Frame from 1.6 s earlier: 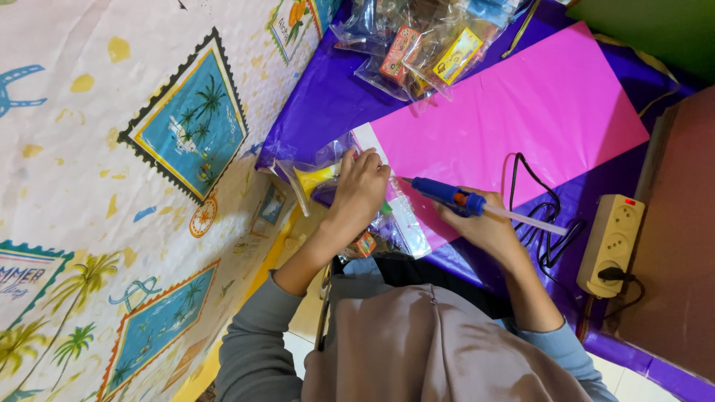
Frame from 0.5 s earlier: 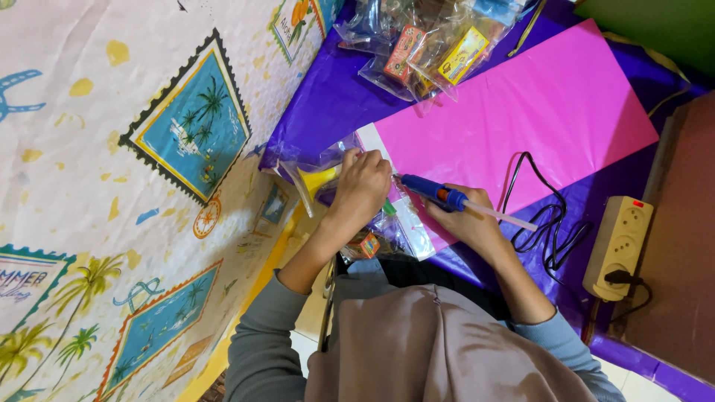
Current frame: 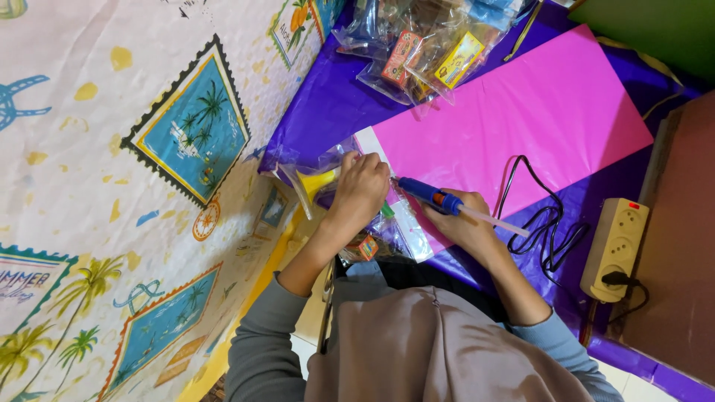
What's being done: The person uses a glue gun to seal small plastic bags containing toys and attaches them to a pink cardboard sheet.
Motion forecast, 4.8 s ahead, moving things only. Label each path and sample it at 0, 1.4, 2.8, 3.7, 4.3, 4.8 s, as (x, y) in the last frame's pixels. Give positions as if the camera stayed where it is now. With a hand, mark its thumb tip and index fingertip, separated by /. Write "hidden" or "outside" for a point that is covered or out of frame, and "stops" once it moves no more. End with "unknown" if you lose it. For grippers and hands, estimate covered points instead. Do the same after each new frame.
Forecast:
blue hot glue gun: (433, 197) (432, 200) (462, 190) (506, 205) (509, 212) (509, 212)
left hand: (386, 178)/(382, 180) (387, 180)/(382, 179) (389, 193)/(389, 179) (389, 196)/(394, 185) (395, 186)/(394, 182) (388, 181)/(386, 166)
right hand: (423, 209)/(435, 212) (423, 213)/(436, 217) (442, 203)/(448, 196) (530, 238)/(529, 210) (460, 233)/(448, 199) (401, 209)/(394, 181)

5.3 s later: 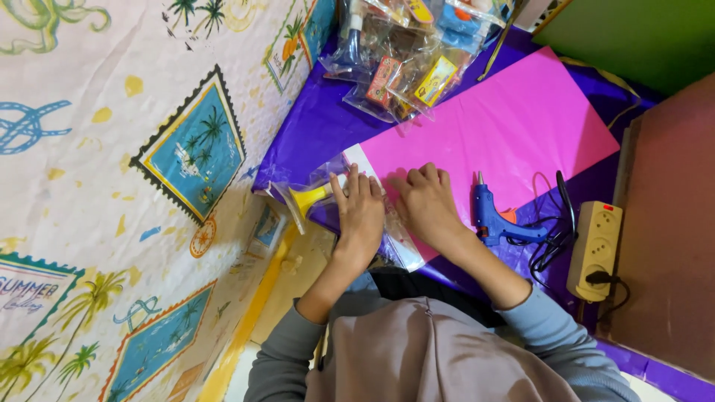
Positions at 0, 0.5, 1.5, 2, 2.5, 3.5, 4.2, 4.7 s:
blue hot glue gun: (492, 220) (492, 220) (492, 220) (492, 220) (492, 220) (490, 220) (507, 222) (508, 214)
left hand: (372, 193)/(372, 178) (382, 208)/(374, 185) (374, 208)/(376, 184) (374, 208)/(376, 187) (377, 207)/(379, 182) (432, 196)/(426, 167) (458, 207)/(462, 204) (383, 198)/(395, 187)
right hand: (401, 200)/(393, 184) (392, 200)/(383, 186) (384, 202)/(375, 180) (384, 196)/(377, 180) (394, 197)/(383, 179) (510, 247)/(510, 207) (525, 246)/(526, 212) (538, 245)/(530, 208)

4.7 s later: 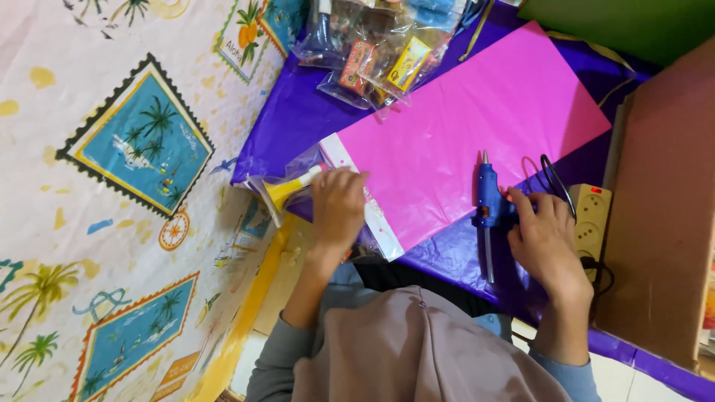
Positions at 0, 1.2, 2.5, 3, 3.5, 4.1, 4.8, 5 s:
left hand: (357, 186)/(368, 175) (369, 223)/(363, 199) (428, 260)/(403, 236) (481, 217)/(486, 190) (625, 237)/(703, 215) (657, 269)/outside (612, 252)/(676, 225) (625, 258)/(693, 222)
right hand: (520, 230)/(511, 191) (368, 196)/(353, 186) (399, 218)/(383, 196) (514, 248)/(519, 208) outside (686, 292)/(684, 285) outside (667, 254)/(663, 248)

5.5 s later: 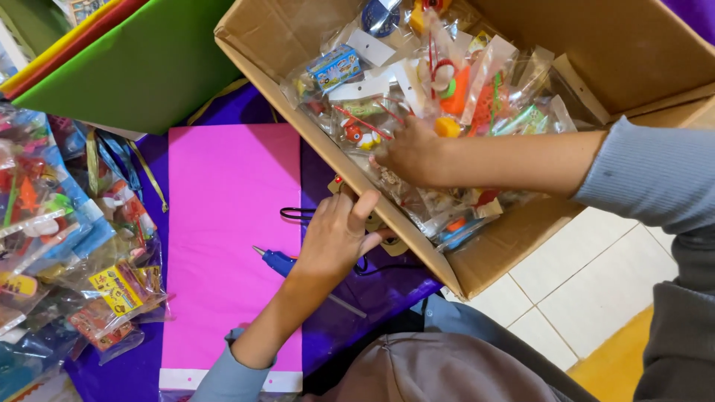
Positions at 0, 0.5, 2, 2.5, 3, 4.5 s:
blue hot glue gun: (280, 262) (280, 262) (280, 262) (280, 262) (280, 262) (285, 277)
clear bag of small pastel toys: hidden hidden (302, 241) outside outside outside
left hand: (391, 231)/(372, 189) (386, 231)/(368, 188) (312, 309)/(296, 240) outside outside outside
right hand: (394, 164)/(389, 164) (394, 170)/(370, 164) (321, 242)/(327, 245) (227, 376)/(169, 339) outside (315, 279)/(284, 267)

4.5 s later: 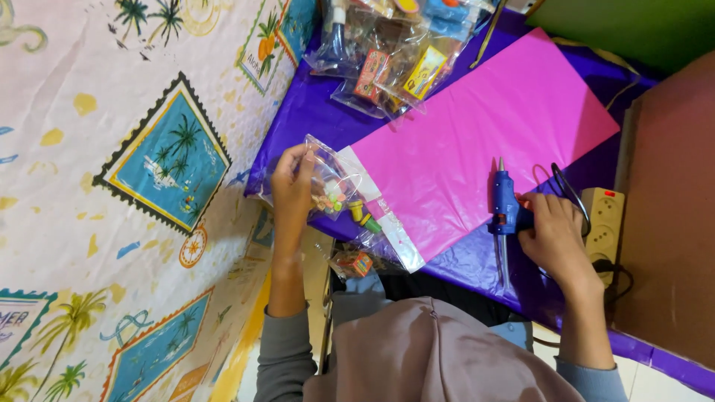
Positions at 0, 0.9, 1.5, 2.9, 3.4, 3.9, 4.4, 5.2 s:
blue hot glue gun: (506, 208) (410, 153) (390, 151) (389, 154) stops
clear bag of small pastel toys: (332, 183) (333, 179) (342, 180) (356, 190) stops
left hand: (311, 154)/(318, 148) (332, 156)/(337, 141) (352, 169)/(338, 166) (354, 187)/(344, 170) (349, 186)/(344, 170) stops
right hand: (533, 235)/(522, 203) (407, 170)/(412, 163) (388, 169)/(396, 161) (387, 172)/(398, 163) (388, 172)/(398, 164) (388, 173)/(400, 166) stops

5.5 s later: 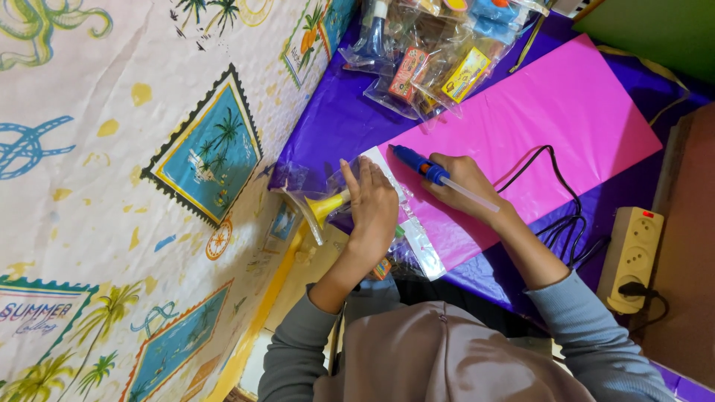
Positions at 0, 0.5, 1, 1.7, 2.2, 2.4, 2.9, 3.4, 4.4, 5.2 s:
blue hot glue gun: (419, 165) (422, 166) (421, 161) (412, 133) (468, 153) (483, 165) (488, 172) (485, 176) (490, 174) (492, 174)
clear bag of small pastel toys: (393, 195) (393, 194) (394, 194) (393, 192) (396, 187) (398, 186) (397, 181) (394, 177) stops
left hand: (379, 190)/(377, 172) (377, 191)/(376, 172) (379, 189)/(377, 171) (389, 188)/(378, 171) (393, 187)/(383, 160) (397, 190)/(388, 155) (399, 188)/(395, 150) (400, 182)/(390, 146) (397, 178)/(388, 141) (398, 177)/(390, 144)
right hand: (423, 184)/(435, 179) (426, 185)/(435, 181) (425, 181)/(433, 174) (413, 155)/(438, 158) (463, 180)/(478, 175) (471, 186)/(492, 189) (471, 187)/(489, 197) (468, 189)/(487, 197) (469, 190)/(485, 196) (470, 191)/(477, 197)

